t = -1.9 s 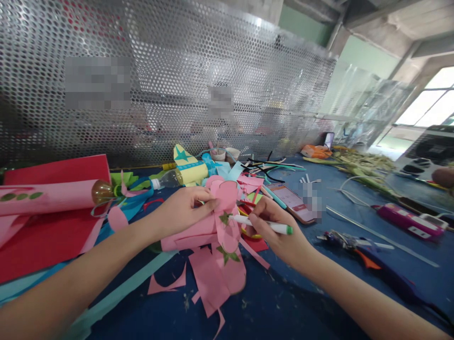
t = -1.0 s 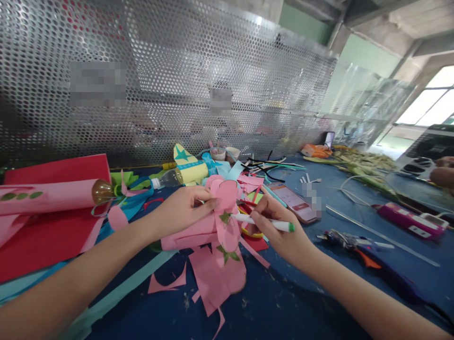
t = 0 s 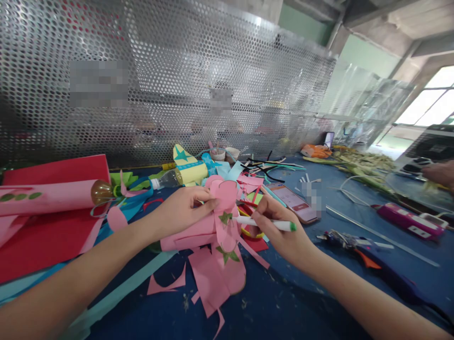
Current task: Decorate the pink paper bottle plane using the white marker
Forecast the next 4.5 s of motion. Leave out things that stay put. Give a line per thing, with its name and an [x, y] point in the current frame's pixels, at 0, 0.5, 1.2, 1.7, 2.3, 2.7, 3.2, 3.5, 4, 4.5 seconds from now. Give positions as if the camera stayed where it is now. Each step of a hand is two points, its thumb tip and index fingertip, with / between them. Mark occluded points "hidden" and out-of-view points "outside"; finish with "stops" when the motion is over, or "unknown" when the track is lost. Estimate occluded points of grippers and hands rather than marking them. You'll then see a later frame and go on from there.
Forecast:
white marker with green end: [264, 223] [261, 227] [263, 224] [262, 226] [262, 227] [262, 225] [262, 226] [261, 227] [262, 226] [265, 233]
right hand: [250, 214]/[260, 222] [248, 217]/[257, 226] [250, 216]/[259, 226] [250, 216]/[258, 225] [249, 216]/[257, 226] [249, 216]/[257, 225] [250, 217]/[258, 226] [249, 218]/[256, 227] [249, 217]/[257, 225] [250, 225]/[256, 229]

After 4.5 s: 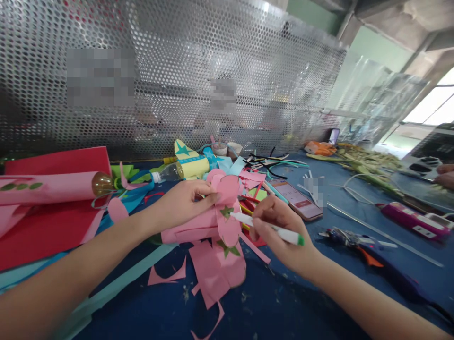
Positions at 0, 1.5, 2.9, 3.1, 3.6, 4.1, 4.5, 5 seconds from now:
left hand: [222, 196]/[210, 212] [222, 196]/[206, 210] [224, 198]/[209, 212] [223, 208]/[218, 210] [222, 210]/[219, 209] stops
right hand: [251, 220]/[257, 224] [248, 224]/[254, 230] [248, 227]/[254, 233] [249, 226]/[255, 231] stops

